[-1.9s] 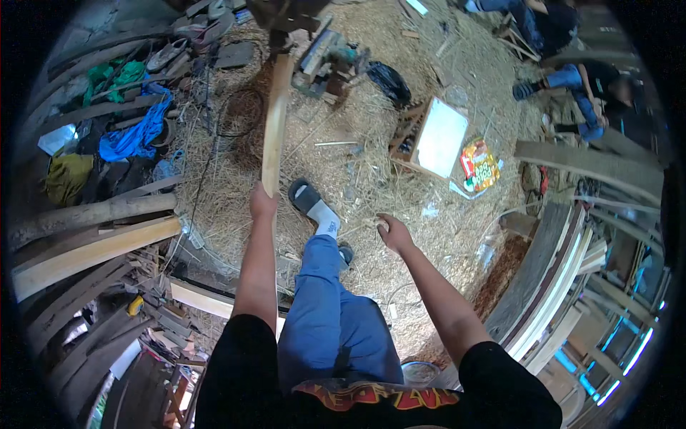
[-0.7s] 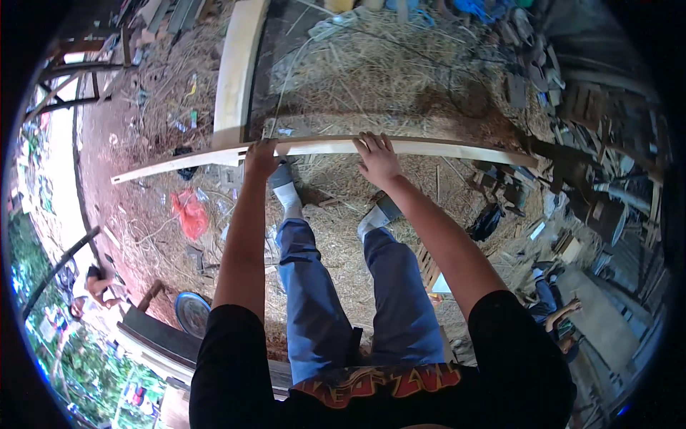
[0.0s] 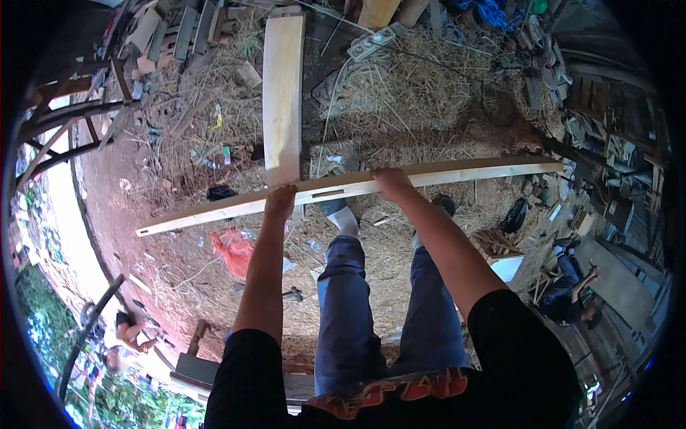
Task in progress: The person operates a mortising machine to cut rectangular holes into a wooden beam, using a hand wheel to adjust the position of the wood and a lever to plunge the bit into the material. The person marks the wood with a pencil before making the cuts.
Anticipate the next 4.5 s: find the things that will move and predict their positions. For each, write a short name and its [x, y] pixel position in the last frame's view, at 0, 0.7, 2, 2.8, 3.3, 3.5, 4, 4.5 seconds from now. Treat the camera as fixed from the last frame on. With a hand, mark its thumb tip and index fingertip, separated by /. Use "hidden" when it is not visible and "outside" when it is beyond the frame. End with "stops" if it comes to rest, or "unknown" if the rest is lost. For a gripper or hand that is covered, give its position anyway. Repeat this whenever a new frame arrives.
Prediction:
long pale wooden beam with mortises: [338, 187] [337, 164] [341, 137] [358, 137] [366, 138] [377, 140] [386, 133] [429, 138]
left hand: [292, 191]/[293, 191] [282, 159]/[283, 156] [315, 132]/[320, 116] [300, 131]/[314, 117] [303, 131]/[310, 116] [332, 138]/[342, 117] [458, 154]/[466, 137] [510, 180]/[515, 169]
right hand: [383, 191]/[376, 175] [384, 165]/[377, 154] [372, 131]/[371, 122] [470, 155]/[466, 135] [473, 156]/[473, 145] [472, 168]/[476, 149] [492, 213]/[496, 204] [533, 248]/[540, 240]

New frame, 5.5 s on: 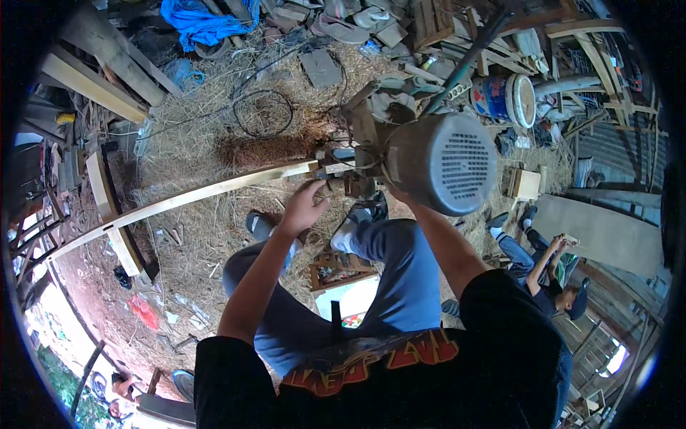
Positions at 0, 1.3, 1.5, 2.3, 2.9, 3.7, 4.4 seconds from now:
long pale wooden beam with mortises: [177, 201] [177, 201] [177, 201] [177, 201] [177, 201] [188, 190] [175, 197]
short wooden spacer block: [340, 167] [359, 159] [359, 156] [355, 165] [355, 165] [360, 178] [354, 204]
left hand: [329, 199]/[323, 181] [340, 173]/[340, 152] [342, 168]/[339, 148] [322, 153]/[336, 132] [308, 152]/[319, 130] [271, 179]/[272, 158] [251, 183]/[251, 162]
right hand: [385, 185]/[388, 171] [385, 161]/[384, 148] [389, 154]/[386, 148] [372, 151]/[376, 134] [363, 157]/[360, 141] [378, 159]/[382, 154] [304, 167]/[297, 154]

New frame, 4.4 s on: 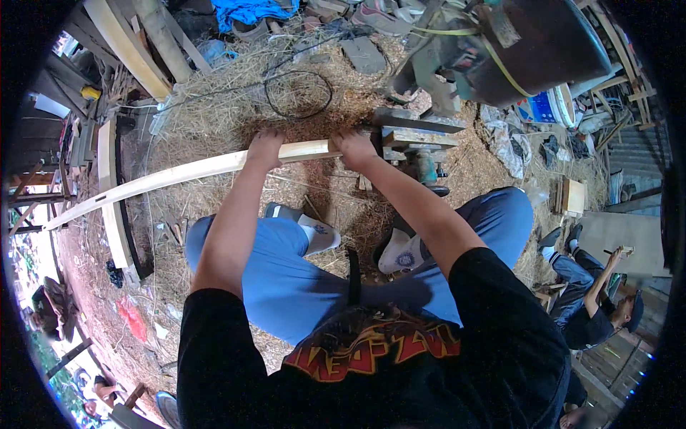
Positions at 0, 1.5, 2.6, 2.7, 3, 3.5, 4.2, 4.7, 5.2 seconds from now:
long pale wooden beam with mortises: [182, 173] [202, 158] [216, 154] [217, 154] [217, 156] [226, 155] [198, 187] [173, 225] [177, 171]
short wooden spacer block: [420, 138] [420, 138] [435, 140] [436, 141] [421, 140] [422, 138] [427, 131] stops
left hand: [277, 168]/[280, 143] [325, 145]/[315, 128] [325, 140]/[314, 121] [327, 140]/[316, 121] [333, 143]/[323, 123] [340, 142]/[327, 125] [291, 149]/[280, 119] [147, 189]/[134, 179] [135, 159]/[138, 162]
right hand: [344, 156]/[337, 140] [380, 133]/[371, 114] [419, 144]/[416, 136] [420, 144]/[416, 136] [429, 149]/[428, 137] [446, 139]/[447, 126] [408, 148]/[407, 143] [339, 175]/[327, 161] [255, 147]/[244, 131]

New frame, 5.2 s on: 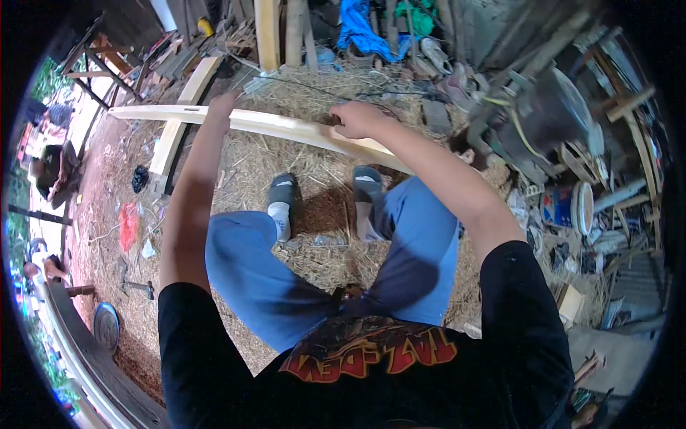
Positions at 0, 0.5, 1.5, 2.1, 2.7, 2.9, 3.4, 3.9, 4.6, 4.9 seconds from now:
long pale wooden beam with mortises: [257, 122] [238, 121] [227, 120] [229, 113] [238, 110] [249, 111] [268, 113] [307, 128] [323, 130] [317, 128]
left hand: [237, 90]/[232, 97] [223, 111]/[215, 118] [210, 111]/[188, 115] [214, 104]/[197, 107] [219, 101]/[201, 105] [233, 102]/[212, 102] [320, 120]/[312, 108] [390, 172]/[384, 153] [381, 173]/[396, 144] [375, 174]/[380, 153]
right hand: [335, 132]/[331, 119] [291, 134]/[293, 113] [274, 134]/[254, 118] [279, 130]/[260, 113] [281, 127]/[264, 106] [291, 127]/[288, 99] [402, 120]/[399, 97] [503, 223]/[502, 201] [467, 229]/[471, 218] [443, 235]/[447, 232]

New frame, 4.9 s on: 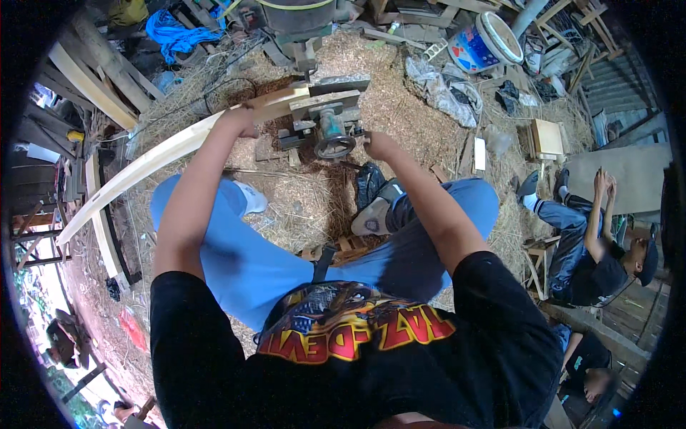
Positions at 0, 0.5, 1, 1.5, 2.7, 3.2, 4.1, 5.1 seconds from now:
long pale wooden beam with mortises: [177, 145] [173, 153] [184, 141] [180, 141] [170, 148] [175, 149] [185, 146] [150, 161]
metal lever with black knob: [345, 164] [338, 166] [338, 163] [341, 163] [331, 165] stops
left hand: [250, 140]/[247, 118] [242, 137]/[251, 111] [248, 137]/[257, 106] [235, 138]/[247, 106] [254, 142]/[259, 108] [266, 130]/[266, 125] [263, 134]/[261, 124] [219, 175]/[222, 149]
right hand: [361, 147]/[367, 141] [362, 163]/[369, 167] [344, 161]/[357, 159] [340, 164]/[352, 167] [378, 134]/[380, 120] [367, 97]/[365, 88] [362, 85]/[365, 73] [327, 212]/[333, 209]

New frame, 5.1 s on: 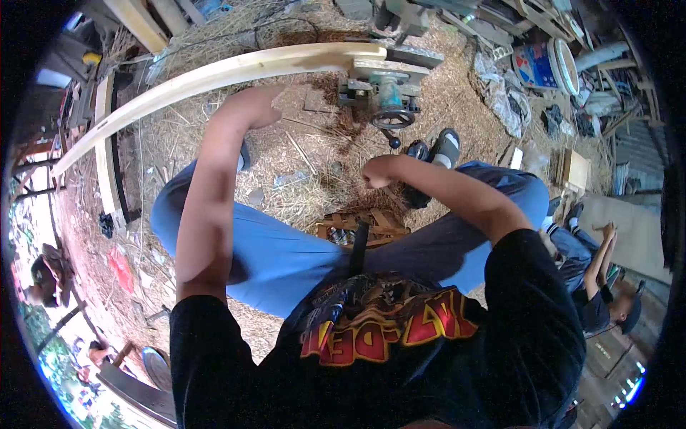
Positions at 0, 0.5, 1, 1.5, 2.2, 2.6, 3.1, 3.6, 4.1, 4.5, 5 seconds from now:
small thin wooden stick: [300, 153] [292, 139] [300, 137] [282, 113] [375, 70] [463, 103] [416, 58] [452, 84] [413, 61] [451, 93] hidden
left hand: [273, 115]/[280, 88] [209, 107]/[208, 75] [215, 114]/[215, 85] [240, 97]/[239, 68] [300, 94]/[300, 62] [311, 94]/[308, 63] [317, 94]/[314, 68] [328, 85]/[324, 58] [327, 91]/[324, 63] stops
right hand: [371, 183]/[377, 181] [312, 161]/[305, 153] [317, 166]/[316, 157] [313, 128]/[317, 123] [392, 103]/[387, 86] [453, 108]/[457, 97] [421, 84]/[418, 72] [443, 96]/[444, 84] [418, 88]/[414, 76] [441, 104]/[443, 89] [453, 81]/[442, 73]

